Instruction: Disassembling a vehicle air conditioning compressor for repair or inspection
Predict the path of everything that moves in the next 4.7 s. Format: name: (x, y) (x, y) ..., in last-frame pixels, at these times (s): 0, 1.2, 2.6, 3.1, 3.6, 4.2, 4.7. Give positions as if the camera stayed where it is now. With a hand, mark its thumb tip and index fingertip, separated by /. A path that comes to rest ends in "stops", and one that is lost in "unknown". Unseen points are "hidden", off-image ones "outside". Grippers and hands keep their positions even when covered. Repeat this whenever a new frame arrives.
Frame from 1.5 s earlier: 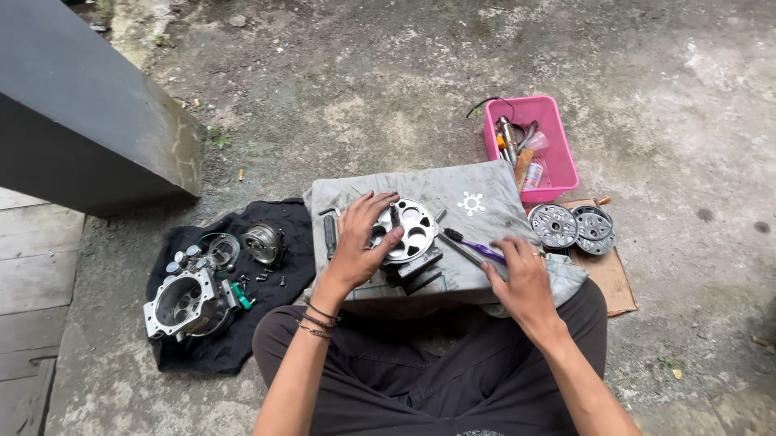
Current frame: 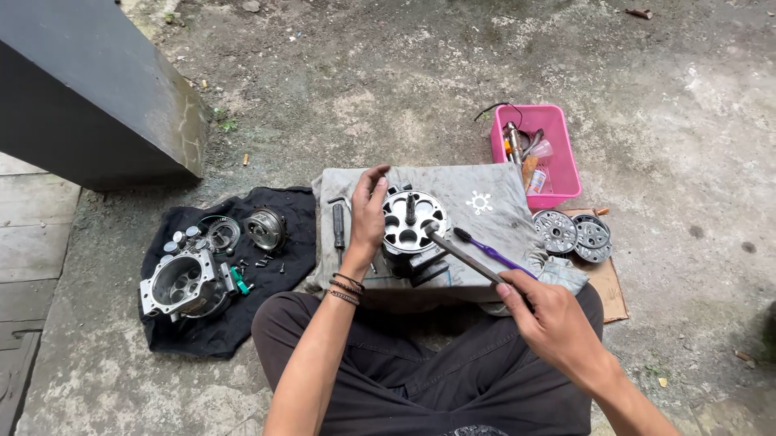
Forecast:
metal compressor cylinder block with shaft: (415, 231) (419, 232) (422, 232) (422, 232) (422, 231) (428, 224) (423, 220)
large L-shaped hex key: (468, 259) (463, 266) (543, 229) (487, 232) (480, 207) (494, 182) (489, 181)
left hand: (384, 182)/(391, 168) (400, 191)/(407, 181) (403, 192)/(409, 182) (403, 192)/(408, 182) (407, 186)/(412, 196) (392, 207)/(387, 198) (392, 205)/(404, 194)
right hand: (502, 292)/(498, 280) (497, 288)/(499, 286) (547, 287)/(534, 280) (518, 270)/(506, 280) (444, 244)/(462, 253) (468, 213)/(478, 218) (476, 208)/(478, 226)

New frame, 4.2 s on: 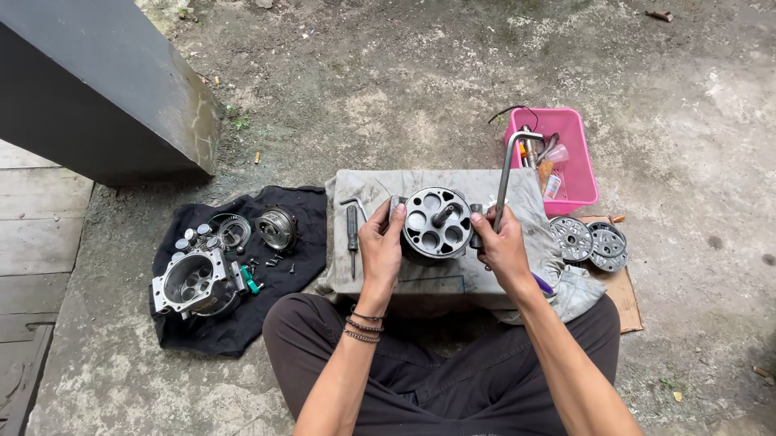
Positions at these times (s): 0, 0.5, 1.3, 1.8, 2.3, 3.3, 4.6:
metal compressor cylinder block with shaft: (435, 225) (430, 221) (432, 222) (437, 226) (436, 225) (431, 225) (410, 225)
large L-shaped hex key: (503, 184) (498, 183) (501, 261) (536, 255) (537, 232) (548, 215) (531, 241)
left hand: (399, 208)/(394, 198) (398, 206)/(411, 194) (402, 194)/(404, 203) (407, 197)/(404, 202) (406, 198)/(407, 205) (403, 199)/(406, 205) (384, 199)/(389, 205)
right hand: (476, 215)/(486, 221) (484, 210)/(486, 229) (520, 299)/(512, 290) (538, 300)/(533, 299) (552, 286)/(539, 280) (554, 259)/(541, 266) (537, 285)/(524, 286)

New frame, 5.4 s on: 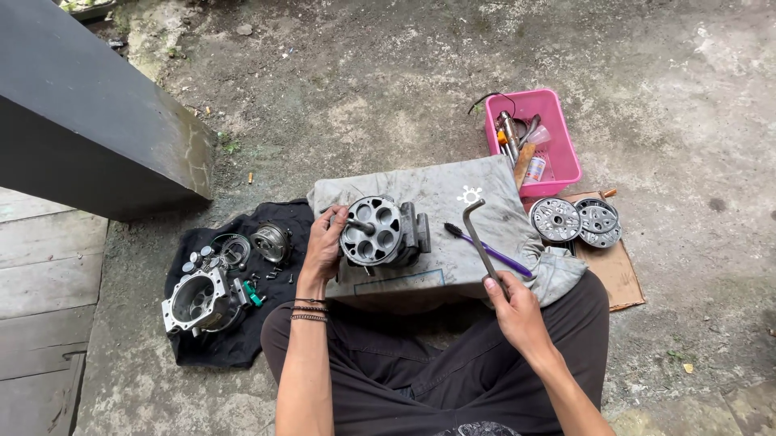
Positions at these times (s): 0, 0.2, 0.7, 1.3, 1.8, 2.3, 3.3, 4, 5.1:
metal compressor cylinder block with shaft: (381, 234) (371, 242) (367, 255) (379, 262) (384, 240) stops
large L-shaped hex key: (480, 248) (477, 244) (464, 247) (425, 236) (426, 214) (434, 193) (440, 248) (436, 243) (461, 218)
left hand: (345, 208)/(352, 215) (325, 220)/(335, 225) (317, 234)/(339, 232) (347, 236)/(353, 236) (366, 219)/(367, 216) (359, 209)/(368, 224) (384, 180)/(378, 208) (384, 183)/(377, 189) (378, 180)/(382, 189)
right hand: (488, 282)/(482, 282) (485, 276)/(480, 277) (469, 284)/(469, 288) (416, 281)/(427, 285) (410, 257)/(426, 261) (408, 234)/(426, 240) (460, 282)/(460, 280) (457, 273)/(461, 273) (483, 256)/(470, 250)

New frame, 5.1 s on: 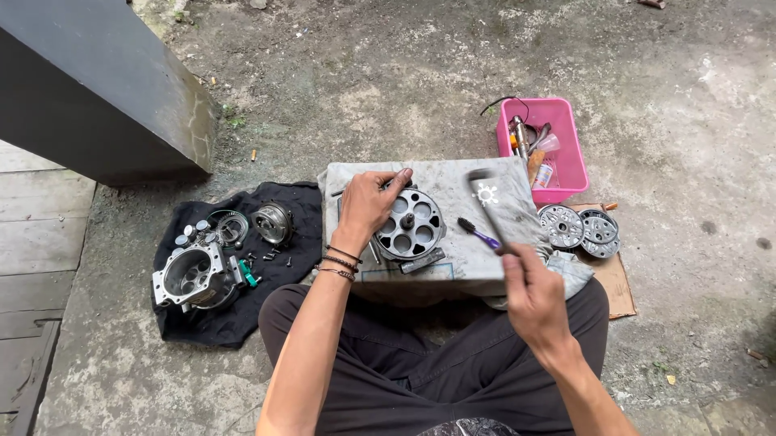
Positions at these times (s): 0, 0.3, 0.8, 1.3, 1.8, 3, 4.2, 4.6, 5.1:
metal compressor cylinder block with shaft: (407, 229) (407, 230) (402, 218) (401, 214) (417, 219) (416, 210) stops
large L-shaped hex key: (489, 218) (481, 221) (454, 211) (453, 172) (478, 184) (445, 245) (491, 225) (487, 242) (468, 211)
left hand: (408, 172)/(407, 182) (408, 176)/(406, 185) (389, 170)/(393, 173) (380, 170)/(383, 179) (390, 183)/(399, 184) (377, 196)/(392, 185) (393, 206)/(385, 193) (389, 210)/(378, 193) (390, 212)/(398, 169)
right hand: (508, 257)/(494, 251) (498, 258)/(491, 259) (436, 243)/(447, 251) (429, 208)/(444, 214) (454, 211)/(468, 220) (465, 269)/(462, 273) (501, 264)/(490, 266) (502, 281)/(488, 280) (490, 239)/(483, 236)

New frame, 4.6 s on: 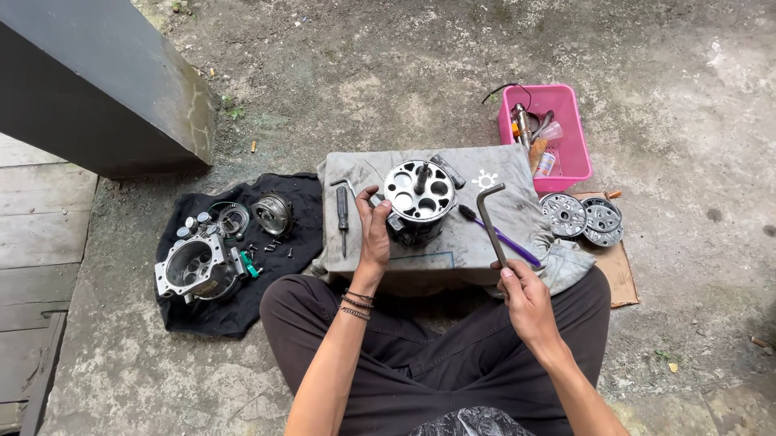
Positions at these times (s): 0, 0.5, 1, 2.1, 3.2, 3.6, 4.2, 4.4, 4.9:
metal compressor cylinder block with shaft: (418, 201) (418, 200) (418, 204) (416, 208) (398, 214) (384, 216) (377, 217) (389, 222) (410, 224)
large L-shaped hex key: (491, 231) (472, 199) (492, 176) (500, 177) (480, 240) stops
left hand: (390, 200)/(379, 183) (391, 202)/(399, 157) (391, 212)/(399, 170) (437, 211)/(398, 168) (384, 194)/(370, 186) (363, 191)/(363, 176) (351, 197)/(360, 183) (366, 205)/(364, 188) (405, 205)/(407, 185)
right hand: (506, 270)/(492, 270) (493, 228)/(487, 226) (510, 215)/(500, 208) (518, 217)/(505, 215) (493, 269)/(488, 257) stops

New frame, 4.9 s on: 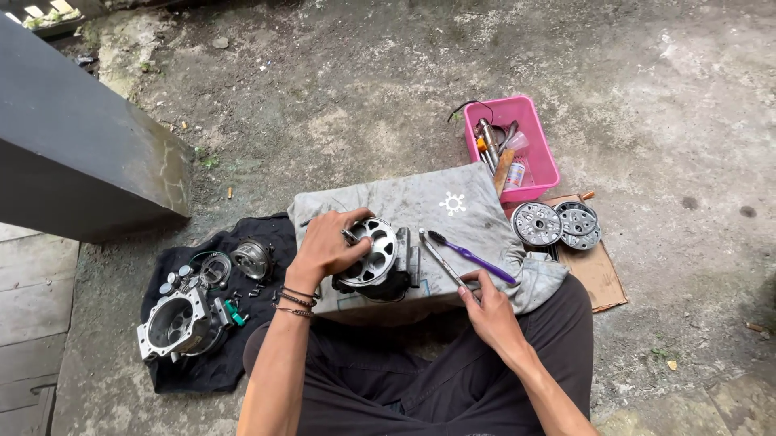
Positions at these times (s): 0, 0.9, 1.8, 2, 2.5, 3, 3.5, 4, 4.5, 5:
metal compressor cylinder block with shaft: (373, 258) (385, 237) (381, 234) (378, 232) (369, 236) (382, 240) (390, 249) (385, 250) (386, 253) (383, 236)
large L-shaped hex key: (446, 265) (484, 210) (477, 214) (477, 225) stops
left hand: (366, 241)/(367, 219) (378, 226)/(381, 203) (373, 209)/(378, 195) (363, 210)/(376, 212) (402, 272)/(325, 233) (370, 233)/(359, 230) (372, 225)/(380, 243) (372, 256)/(349, 218) (393, 303)/(347, 223) (377, 255)/(349, 207)
right hand: (463, 293)/(462, 282) (493, 233)/(497, 227) (481, 252)/(485, 229) (422, 273)/(434, 235) (394, 276)/(404, 233) (380, 277)/(408, 221) (383, 289)/(401, 228) (380, 293)/(394, 233) (410, 286)/(409, 235) (392, 245)/(400, 222)

